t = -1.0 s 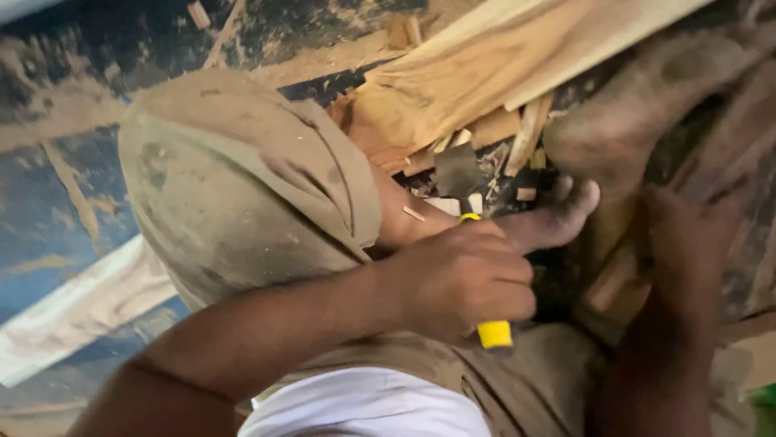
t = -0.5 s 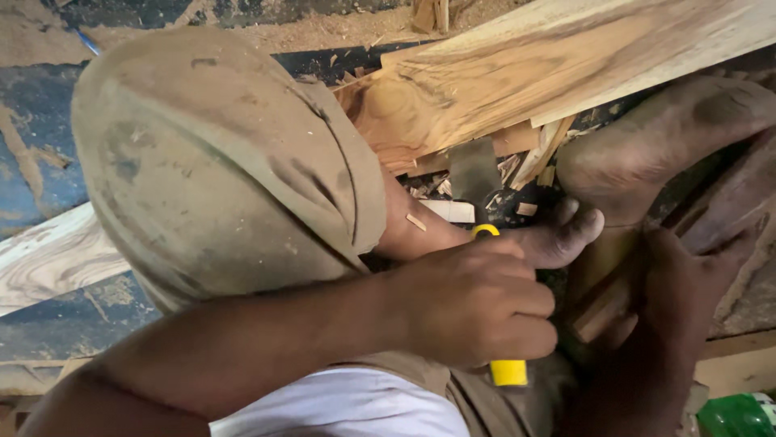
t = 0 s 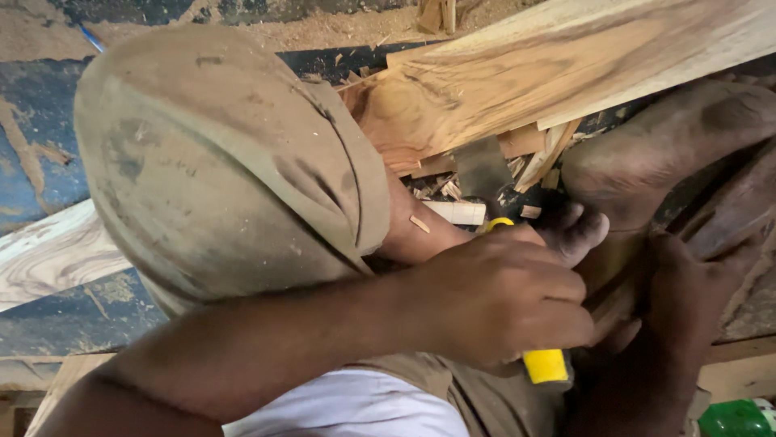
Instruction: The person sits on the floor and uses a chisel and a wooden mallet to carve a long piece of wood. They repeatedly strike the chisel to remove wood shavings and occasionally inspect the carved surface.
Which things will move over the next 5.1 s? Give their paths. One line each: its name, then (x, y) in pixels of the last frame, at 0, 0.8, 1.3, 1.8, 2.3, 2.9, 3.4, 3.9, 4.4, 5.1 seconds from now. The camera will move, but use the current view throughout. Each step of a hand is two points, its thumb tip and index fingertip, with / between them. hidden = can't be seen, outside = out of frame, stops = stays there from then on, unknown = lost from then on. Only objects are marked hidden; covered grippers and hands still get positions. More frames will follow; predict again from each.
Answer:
yellow-handled chisel: (507, 243) (505, 239) (483, 196) hidden hidden hidden (481, 245) (527, 221) (521, 206) (529, 204)
wooden block mallet: (703, 231) (716, 237) outside (705, 298) (714, 283) (648, 287) (660, 245) (660, 217) (655, 219) (659, 225)
left hand: (549, 347)/(562, 337) (527, 347)/(558, 318) (516, 216)/(517, 199) (479, 165)/(476, 146) (480, 164)/(480, 142) (490, 178)/(497, 157) (495, 267)/(513, 259) (542, 320)/(552, 312) (556, 307)/(563, 293) (575, 300)/(570, 289)
right hand: (660, 237)/(745, 208) (682, 245)/(737, 212) (694, 295)/(691, 255) (644, 292)/outside (621, 292)/outside (643, 275)/(750, 254) (642, 240)/(647, 222) (637, 217)/(638, 211) (639, 222)/(641, 211) (640, 225)/(642, 213)

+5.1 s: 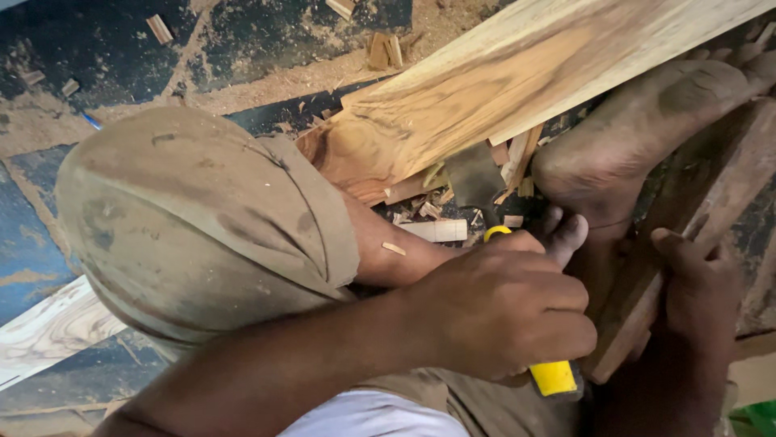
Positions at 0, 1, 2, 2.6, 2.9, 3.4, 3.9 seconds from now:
yellow-handled chisel: (504, 249) (503, 248) hidden hidden hidden (438, 254) (512, 257)
wooden block mallet: (685, 231) (681, 240) (742, 361) (682, 368) (696, 381) (682, 287) (748, 364)
left hand: (561, 351)/(552, 342) (538, 368)/(561, 344) (515, 222)/(515, 212) (506, 222)/(513, 216) (504, 216)/(514, 212) (458, 258)/(472, 266) (529, 270)/(543, 270)
right hand: (662, 234)/(665, 217) (657, 241)/(663, 227) (678, 362)/outside (667, 333)/outside (648, 334)/outside (677, 258)/(775, 248) (729, 313)/(736, 295)

